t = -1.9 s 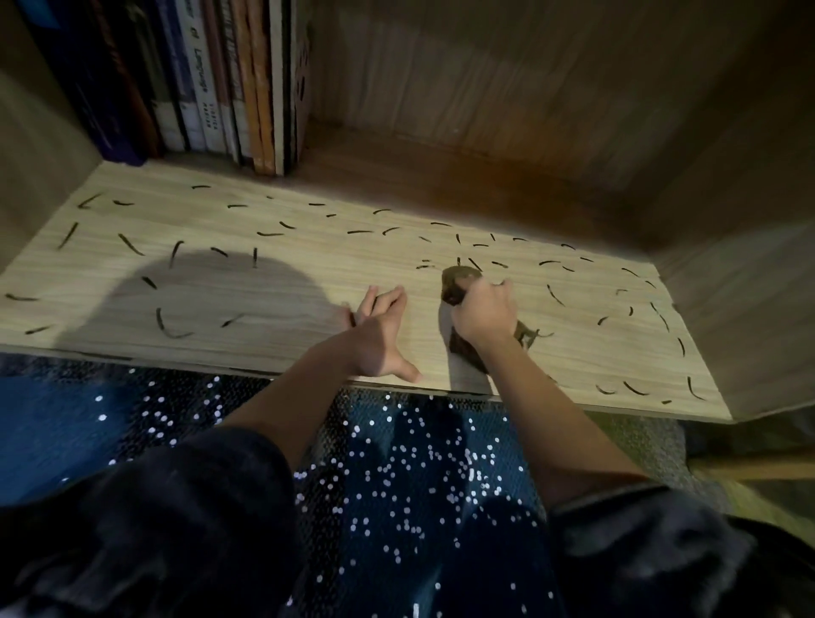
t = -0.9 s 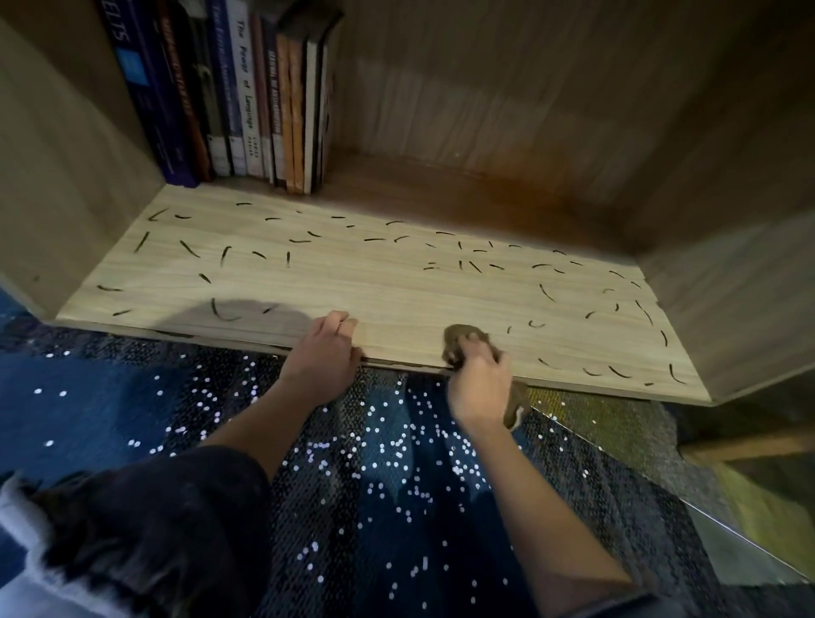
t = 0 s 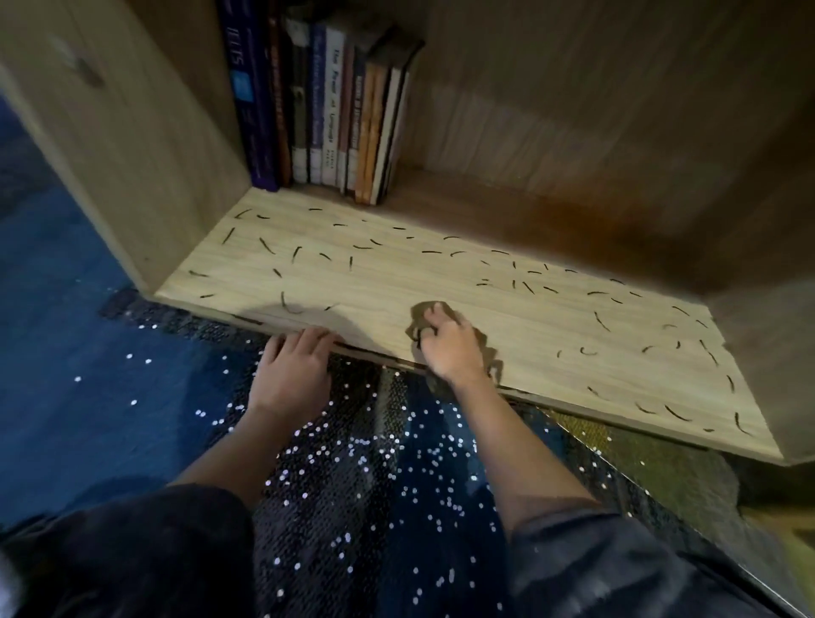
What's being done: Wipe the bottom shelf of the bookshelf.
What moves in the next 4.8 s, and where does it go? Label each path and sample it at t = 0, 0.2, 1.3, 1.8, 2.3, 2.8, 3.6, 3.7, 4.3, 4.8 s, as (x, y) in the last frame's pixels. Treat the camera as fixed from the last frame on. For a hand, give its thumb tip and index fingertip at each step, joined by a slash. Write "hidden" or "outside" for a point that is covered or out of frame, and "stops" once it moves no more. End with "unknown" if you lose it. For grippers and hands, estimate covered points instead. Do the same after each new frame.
brown cleaning cloth: (450, 347) (370, 351) (419, 336) (394, 328) (377, 325) (333, 338) (302, 349) (286, 333) (263, 330) (272, 336)
left hand: (328, 363)/(337, 322) (292, 369)/(296, 318) (316, 333)/(316, 319) (241, 324)/(244, 305) (280, 315)/(270, 295) (336, 333)/(329, 299) (334, 339)/(348, 311) (318, 322)/(324, 295) (300, 324)/(310, 300) (295, 325)/(306, 303)
right hand: (425, 324)/(424, 308) (341, 342)/(336, 315) (382, 318)/(388, 293) (361, 317)/(361, 290) (360, 306)/(367, 298) (408, 309)/(408, 291) (410, 312)/(409, 295) (408, 312)/(407, 296) (353, 318)/(356, 305) (349, 318)/(352, 301)

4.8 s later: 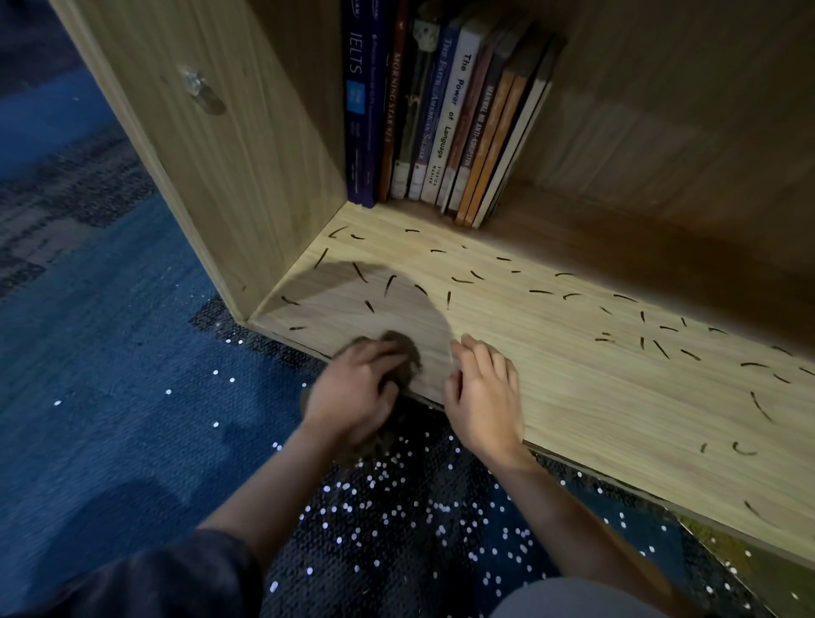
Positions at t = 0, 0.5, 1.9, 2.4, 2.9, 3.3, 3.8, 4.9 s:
brown cleaning cloth: (367, 385) (329, 364) (281, 352) (293, 354) (262, 342) (377, 392) (341, 373) (472, 371)
left hand: (394, 379)/(404, 347) (364, 347)/(371, 319) (315, 335)/(324, 300) (322, 330)/(335, 306) (297, 323)/(310, 289) (419, 382)/(432, 361) (374, 360)/(384, 328) (375, 348)/(376, 322)
right hand: (452, 373)/(452, 348) (455, 370)/(454, 347) (388, 364)/(389, 340) (386, 364)/(388, 339) (385, 363)/(388, 338) (446, 350)/(441, 315) (489, 367)/(477, 344) (427, 352)/(448, 338)

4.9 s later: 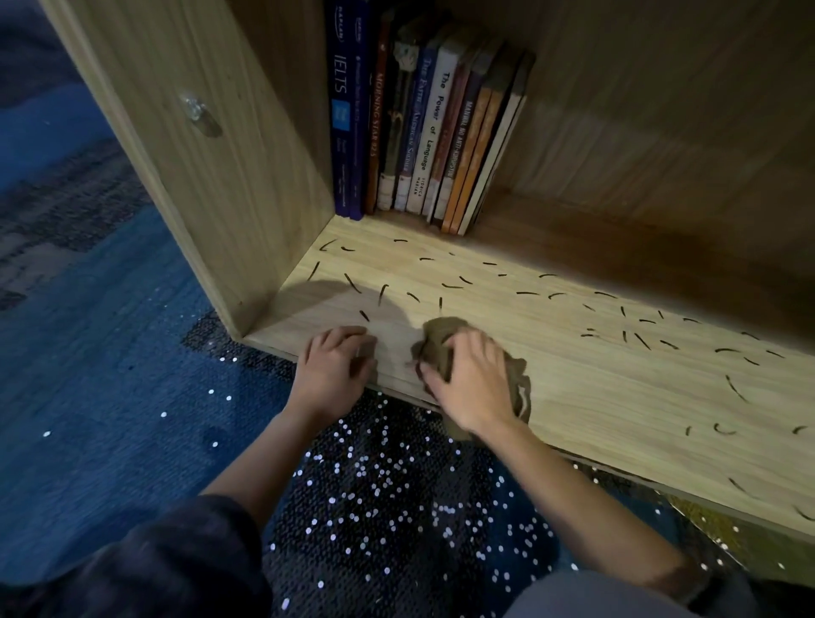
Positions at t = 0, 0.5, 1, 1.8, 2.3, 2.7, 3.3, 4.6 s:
brown cleaning cloth: (469, 371) (464, 353) (496, 331) (458, 341) (451, 346) (453, 351) (444, 344) (428, 340)
left hand: (374, 355)/(372, 329) (387, 362)/(347, 304) (382, 362)/(348, 301) (388, 358)/(350, 302) (385, 355)/(348, 300) (386, 360)/(349, 301) (355, 363)/(318, 304) (366, 357)/(325, 301)
right hand: (424, 355)/(443, 341) (446, 346)/(429, 311) (483, 324)/(467, 296) (441, 335)/(425, 302) (434, 344)/(413, 314) (436, 353)/(413, 328) (426, 340)/(400, 309) (419, 338)/(394, 302)

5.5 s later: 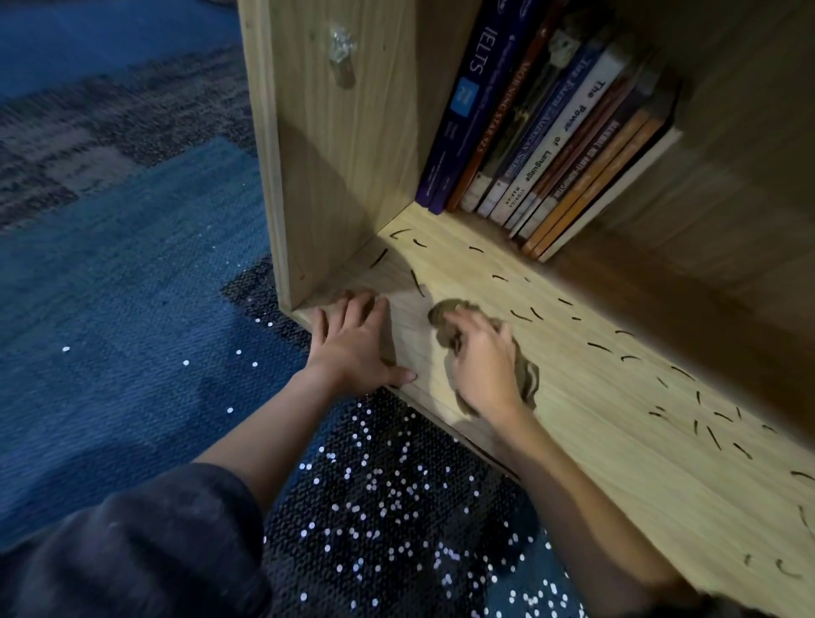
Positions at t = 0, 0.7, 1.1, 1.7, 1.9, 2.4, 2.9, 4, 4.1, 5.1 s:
brown cleaning cloth: (480, 349) (466, 343) (456, 358) (447, 340) (433, 289) (436, 303) (395, 294) (415, 285) (402, 283) (492, 399)
left hand: (416, 367)/(382, 283) (413, 370)/(379, 285) (413, 370)/(380, 286) (407, 356)/(356, 275) (407, 352)/(356, 273) (410, 353)/(360, 275) (398, 354)/(353, 274) (355, 357)/(336, 291) (316, 364)/(320, 306) (343, 376)/(355, 315)
right hand: (464, 348)/(448, 300) (453, 339)/(449, 299) (441, 360)/(421, 328) (432, 336)/(414, 310) (417, 276)/(402, 254) (418, 291)/(400, 271) (380, 282)/(360, 273) (402, 279)/(385, 255) (372, 285)/(362, 271) (469, 386)/(460, 356)

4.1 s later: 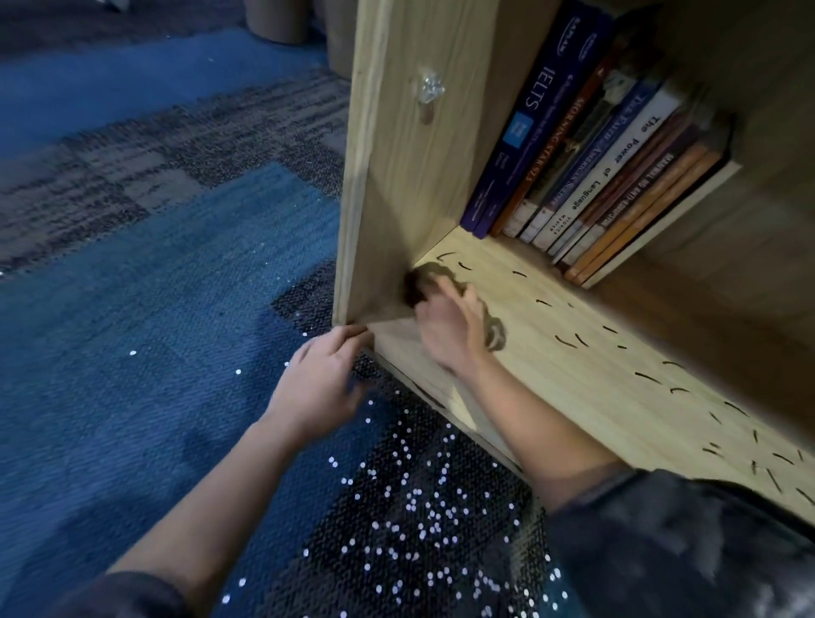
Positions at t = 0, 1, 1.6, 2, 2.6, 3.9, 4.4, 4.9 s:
brown cleaning cloth: (448, 306) (541, 426) (488, 389) (495, 293) (469, 307) (429, 331) (390, 344) (481, 420)
left hand: (366, 382)/(372, 325) (393, 395)/(406, 335) (429, 351)/(430, 319) (454, 362)/(422, 283) (458, 356)/(422, 279) (413, 316)/(405, 294) (406, 359)/(419, 319) (509, 413)/(538, 380)
right hand: (420, 307)/(409, 292) (518, 411)/(507, 380) (482, 376)/(465, 347) (482, 279)/(472, 261) (457, 300)/(442, 283) (502, 331)/(492, 297) (523, 415)/(510, 376) (582, 421)/(569, 377)

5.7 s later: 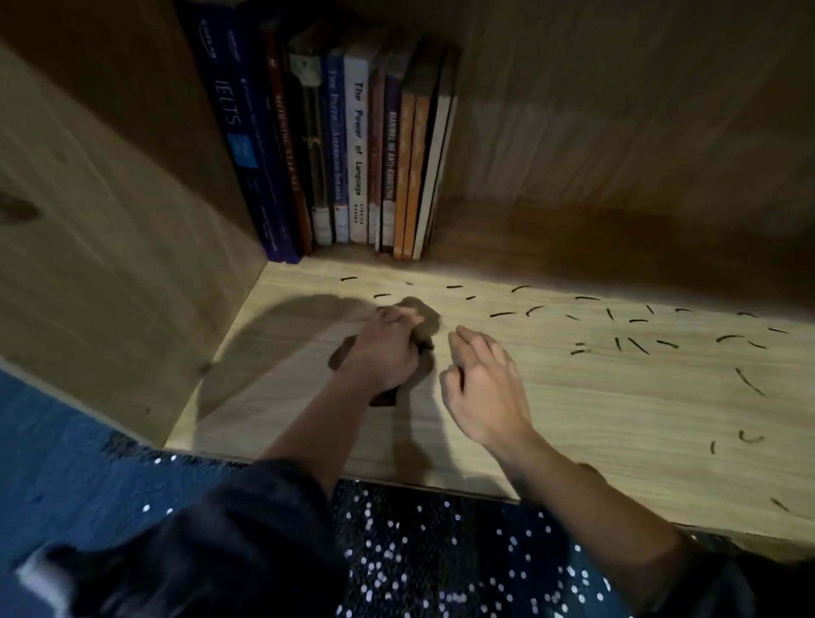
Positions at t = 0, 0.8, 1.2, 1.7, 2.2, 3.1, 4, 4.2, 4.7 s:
brown cleaning cloth: (388, 344) (387, 351) (391, 354) (415, 338) (410, 362) (418, 372) (387, 342) (399, 324) (406, 322)
left hand: (411, 333)/(422, 301) (417, 334)/(423, 300) (421, 344)/(420, 306) (450, 331)/(447, 295) (429, 369)/(445, 327) (422, 351)/(438, 320) (369, 378)/(323, 307) stops
right hand: (452, 365)/(451, 334) (490, 381)/(474, 338) (489, 380)/(475, 338) (490, 380)/(476, 339) (490, 378)/(475, 337) (488, 376)/(473, 344) (374, 338)/(357, 304) (380, 321)/(363, 296) (395, 324)/(380, 295)

